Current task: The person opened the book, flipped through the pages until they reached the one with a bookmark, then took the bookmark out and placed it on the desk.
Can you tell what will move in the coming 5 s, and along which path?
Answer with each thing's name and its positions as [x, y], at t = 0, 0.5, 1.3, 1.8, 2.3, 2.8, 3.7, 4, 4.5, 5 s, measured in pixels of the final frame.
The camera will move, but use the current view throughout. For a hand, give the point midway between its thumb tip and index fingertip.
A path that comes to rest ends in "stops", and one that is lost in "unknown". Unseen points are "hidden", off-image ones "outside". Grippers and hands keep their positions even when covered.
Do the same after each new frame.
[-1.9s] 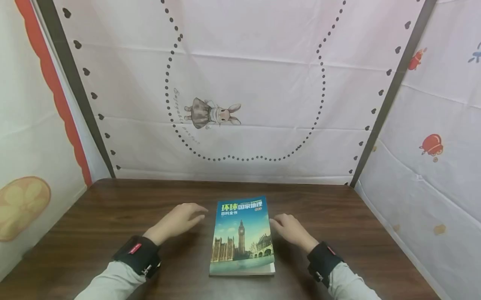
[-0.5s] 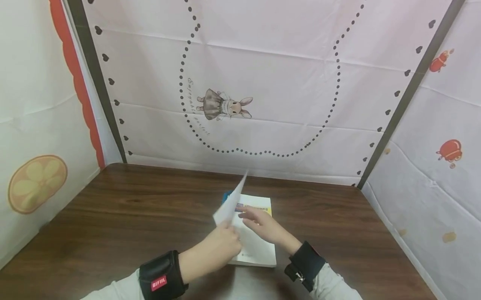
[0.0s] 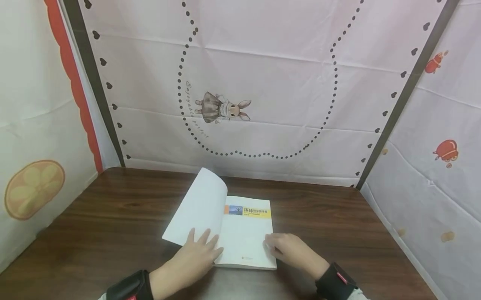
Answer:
left hand: [209, 254] [204, 253] [206, 251] [209, 255] [217, 252] [207, 233] [209, 238] [207, 248] [205, 243] [210, 247]
right hand: [256, 246] [257, 257] [262, 257] [259, 250] [246, 235] [246, 236] [255, 258] [256, 257] [263, 254] [258, 239]

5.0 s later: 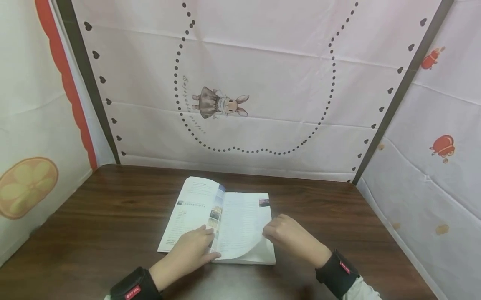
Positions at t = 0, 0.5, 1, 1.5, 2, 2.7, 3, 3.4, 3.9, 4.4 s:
left hand: [209, 244] [212, 248] [208, 236] [195, 213] [203, 225] [207, 238] [214, 248] [215, 247] [211, 237] [195, 230]
right hand: [257, 235] [243, 222] [237, 214] [254, 251] [254, 255] [258, 248] [258, 233] [243, 226] [247, 223] [258, 259]

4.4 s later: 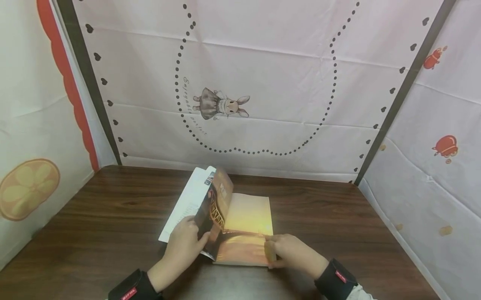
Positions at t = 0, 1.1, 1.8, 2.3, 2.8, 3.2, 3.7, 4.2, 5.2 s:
left hand: [197, 231] [208, 248] [210, 248] [210, 249] [197, 227] [189, 214] [206, 241] [206, 250] [204, 247]
right hand: [259, 261] [261, 257] [250, 228] [233, 219] [250, 244] [253, 257] [255, 252] [255, 253] [221, 223]

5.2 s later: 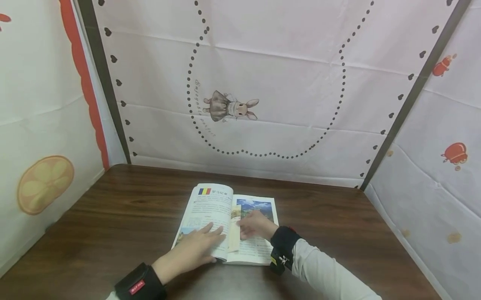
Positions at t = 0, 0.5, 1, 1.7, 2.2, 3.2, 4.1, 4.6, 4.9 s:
cream paper bookmark: [234, 228] [247, 226] [293, 234] [314, 240] [314, 232] stops
right hand: [228, 224] [242, 223] [285, 230] [307, 235] [263, 238] [267, 247] [242, 216] [258, 243] [261, 252]

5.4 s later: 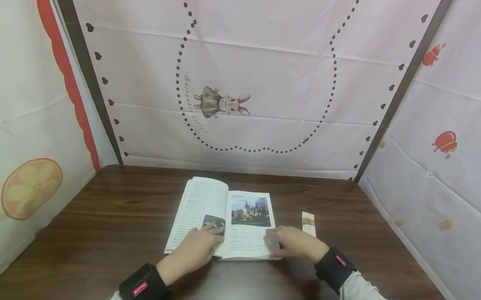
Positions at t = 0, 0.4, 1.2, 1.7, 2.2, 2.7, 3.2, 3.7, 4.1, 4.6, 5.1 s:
left hand: [211, 240] [216, 245] [210, 219] [210, 221] [211, 240] [213, 237] [216, 243] [221, 244] [218, 230] [212, 214] [213, 236]
right hand: [257, 246] [258, 234] [250, 216] [258, 244] [258, 247] [258, 247] [252, 228] [246, 223] [256, 226] [256, 246] [256, 245]

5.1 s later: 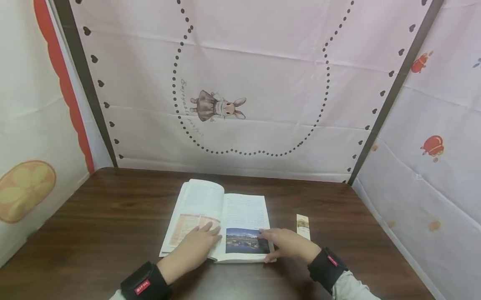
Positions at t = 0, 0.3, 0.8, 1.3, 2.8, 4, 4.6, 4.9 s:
left hand: [209, 238] [209, 238] [216, 241] [218, 239] [210, 243] [213, 237] [202, 212] [208, 238]
right hand: [251, 247] [252, 248] [252, 236] [237, 223] [253, 248] [240, 216] [250, 247] [250, 247]

